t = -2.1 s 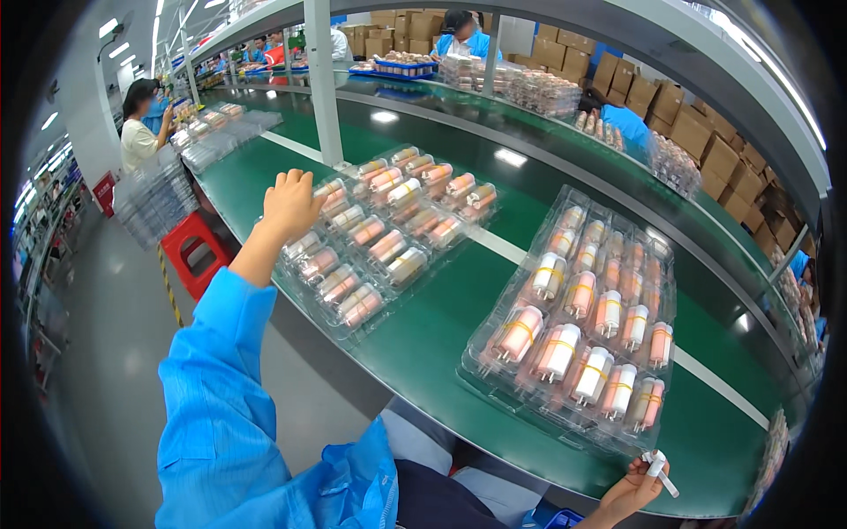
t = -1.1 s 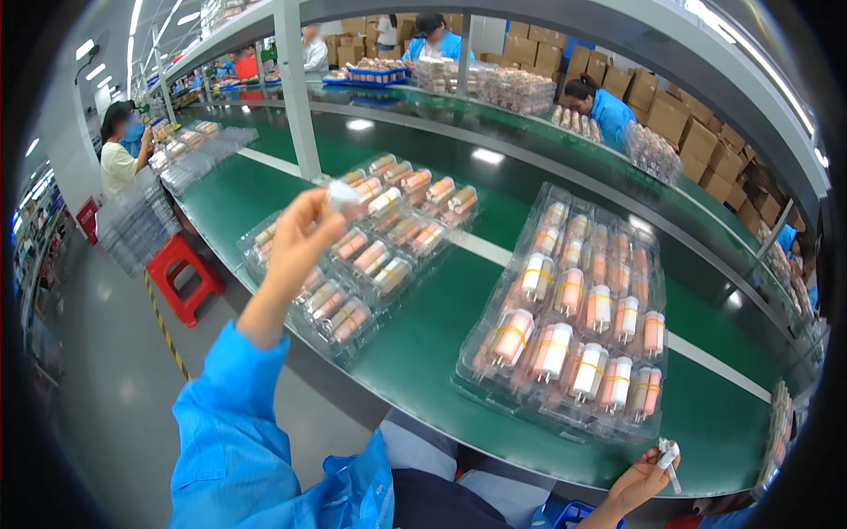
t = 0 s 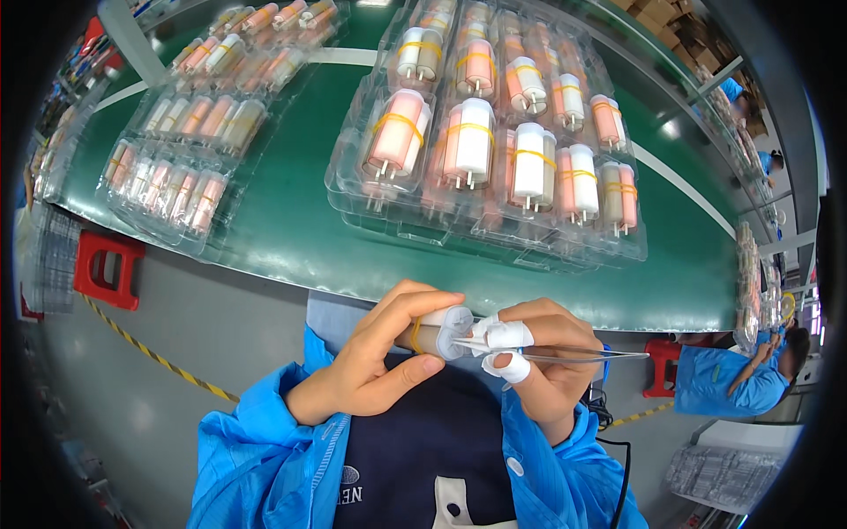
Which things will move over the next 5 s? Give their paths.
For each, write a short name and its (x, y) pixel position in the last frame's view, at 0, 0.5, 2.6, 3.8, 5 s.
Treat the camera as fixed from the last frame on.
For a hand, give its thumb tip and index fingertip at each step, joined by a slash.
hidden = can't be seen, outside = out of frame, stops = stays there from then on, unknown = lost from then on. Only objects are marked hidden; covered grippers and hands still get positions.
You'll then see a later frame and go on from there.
metal tweezers: (553, 353) (548, 346) (547, 334) (577, 324) (548, 340)
left hand: (444, 364)/(457, 299) (443, 361)/(454, 295) (432, 362)/(451, 302) (426, 359)/(447, 303) (440, 347)/(442, 290)
right hand: (485, 361)/(493, 332) (485, 349)/(492, 328) (482, 335)/(487, 312) (515, 340)/(525, 304) (486, 341)/(493, 318)

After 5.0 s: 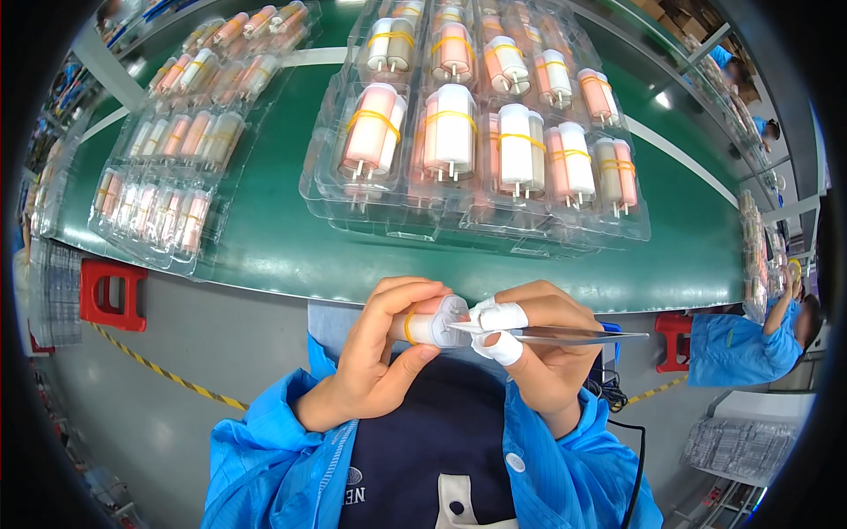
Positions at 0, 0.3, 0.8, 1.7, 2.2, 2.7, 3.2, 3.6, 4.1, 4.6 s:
metal tweezers: (549, 335) (549, 334) (547, 330) (545, 304) (555, 322) (553, 322) (553, 324) (554, 301) (561, 324) (558, 321)
left hand: (439, 348)/(434, 289) (438, 349)/(441, 290) (438, 345)/(440, 291) (435, 344)/(443, 296) (430, 351)/(437, 290) (432, 352)/(438, 292) (433, 351)/(436, 293) (440, 353)/(447, 304) (405, 337)/(423, 277) (426, 355)/(414, 290)
right hand: (484, 340)/(489, 315) (485, 340)/(490, 315) (485, 339)/(488, 311) (482, 331)/(475, 316) (490, 328)/(494, 300) (488, 325)/(491, 301) (485, 323)/(486, 303) (487, 316)/(480, 304) (502, 338)/(505, 315) (506, 329)/(506, 307)

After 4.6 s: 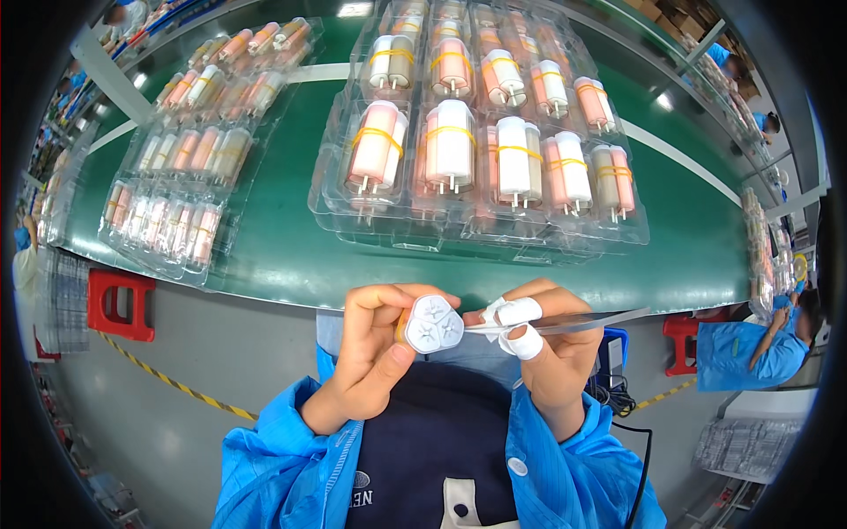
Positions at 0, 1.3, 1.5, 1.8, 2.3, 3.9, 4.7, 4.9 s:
left hand: (431, 360)/(418, 298) (444, 344)/(433, 303) (442, 341)/(435, 302) (438, 338)/(441, 302) (442, 359)/(432, 299) (445, 357)/(448, 313) (412, 354)/(436, 292) (414, 353)/(440, 290)
right hand: (507, 335)/(506, 313) (484, 336)/(488, 311) (482, 337)/(485, 315) (478, 328)/(476, 313) (505, 328)/(505, 305) (489, 325)/(484, 312) (504, 331)/(504, 306) (500, 335)/(500, 310)

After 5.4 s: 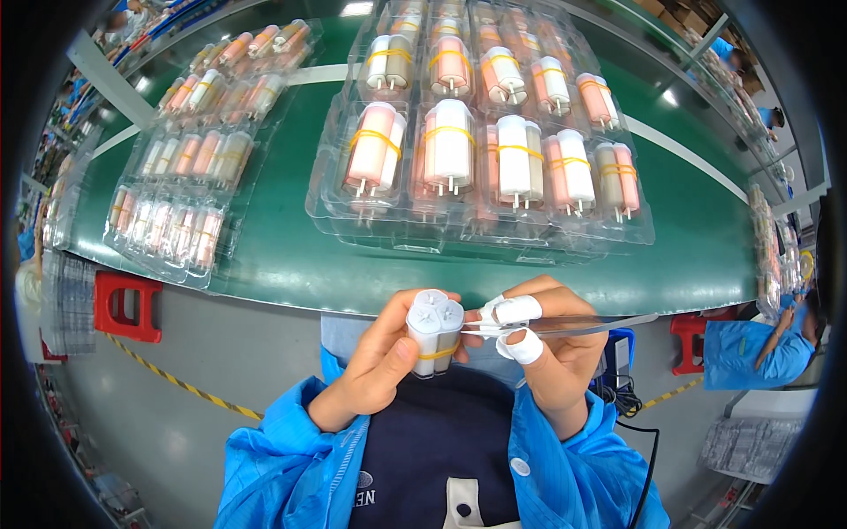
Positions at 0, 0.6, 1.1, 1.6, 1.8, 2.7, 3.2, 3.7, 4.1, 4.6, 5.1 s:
metal tweezers: (560, 327) (694, 283) (670, 276) (671, 273) (667, 266) (678, 303) (571, 351) (555, 341) (554, 335) (557, 306) (566, 323)
rubber-banded bundle of three tubes: (433, 333) (384, 176) (490, 15) (492, 25) stops
rubber-banded bundle of three tubes: (206, 91) (206, 91) (206, 91) (211, 89) (212, 88) (355, 325) (438, 338) (437, 333) (435, 332) (439, 342) (438, 341)
left hand: (411, 340)/(452, 297) (398, 249)/(389, 136) (504, 14)/outside (270, 46)/(265, 31) (213, 95)/(200, 84) (342, 362)/(349, 263) (443, 371)/(456, 307) (447, 363)/(454, 301) (445, 361)/(452, 300) (450, 365)/(461, 313) (439, 373)/(456, 311)
right hand: (505, 340)/(504, 312) (679, 260)/(676, 248) (653, 255)/(650, 248) (655, 255)/(650, 243) (649, 249)/(648, 238) (670, 291)/(666, 270) (511, 368)/(515, 334) (496, 348)/(499, 320) (494, 342)/(498, 318) (492, 338)/(483, 324) (505, 339)/(510, 309)

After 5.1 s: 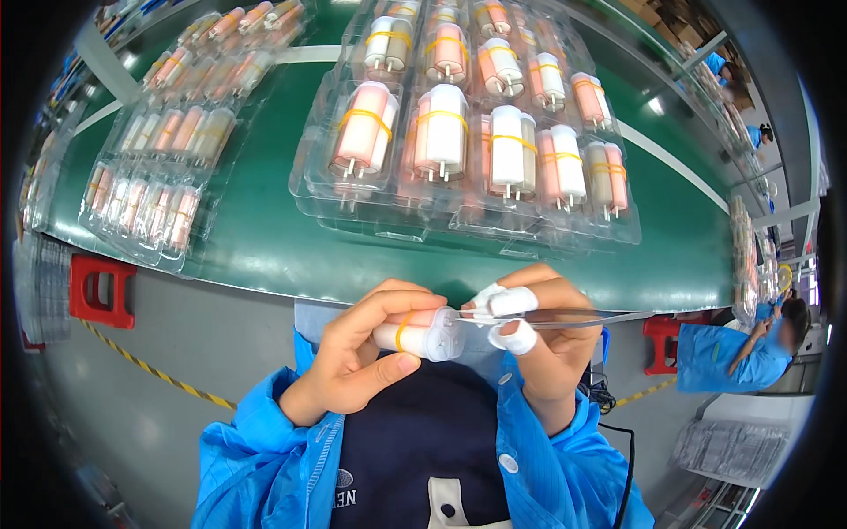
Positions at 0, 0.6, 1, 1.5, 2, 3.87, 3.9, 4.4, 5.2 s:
metal tweezers: (553, 317) (548, 332) (547, 334) (545, 340) (540, 316) (541, 334) stops
left hand: (420, 365)/(439, 301) (415, 368)/(437, 306) (412, 369)/(437, 304) (411, 367)/(434, 303) (424, 367)/(439, 314) (438, 357)/(428, 298) (438, 356)/(428, 296) (437, 353)/(429, 293) (431, 348)/(429, 292)
right hand: (491, 332)/(496, 301) (477, 341)/(481, 313) (475, 339)/(480, 319) (470, 342)/(472, 323) (468, 335)/(460, 322) (479, 340)/(487, 310) unknown

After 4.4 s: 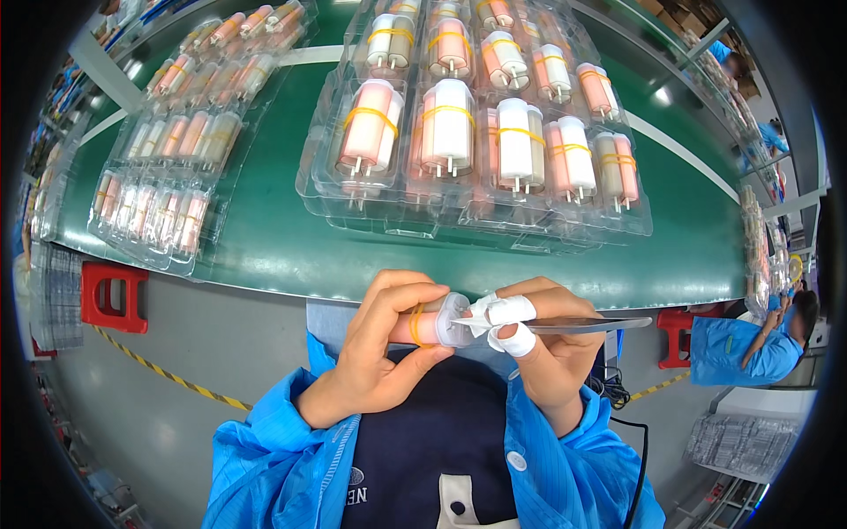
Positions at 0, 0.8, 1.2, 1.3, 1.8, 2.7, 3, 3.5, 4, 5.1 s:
metal tweezers: (552, 325) (553, 324) (552, 293) (555, 295) (563, 312) (560, 330) (558, 324) (556, 328) (556, 336) (550, 321)
rubber-banded bundle of three tubes: (431, 321) (424, 321) (430, 330) (429, 328) (430, 329) (432, 334) (429, 333) (429, 336) (429, 342) (418, 333)
left hand: (450, 350)/(440, 290) (444, 345)/(440, 289) (443, 347)/(450, 301) (446, 350)/(448, 300) (448, 359)/(443, 296) (449, 364)/(440, 303) (448, 364)/(440, 303) (448, 368)/(440, 306) (446, 368)/(437, 310) (441, 366)/(438, 302)
right hand: (492, 333)/(498, 307) (487, 330)/(485, 311) (488, 321)/(481, 322) (494, 318)/(487, 317) (512, 332)/(511, 304) (497, 335)/(502, 307) (493, 331)/(497, 304) (493, 333)/(498, 311) (491, 334)/(493, 320) (492, 342)/(494, 313)

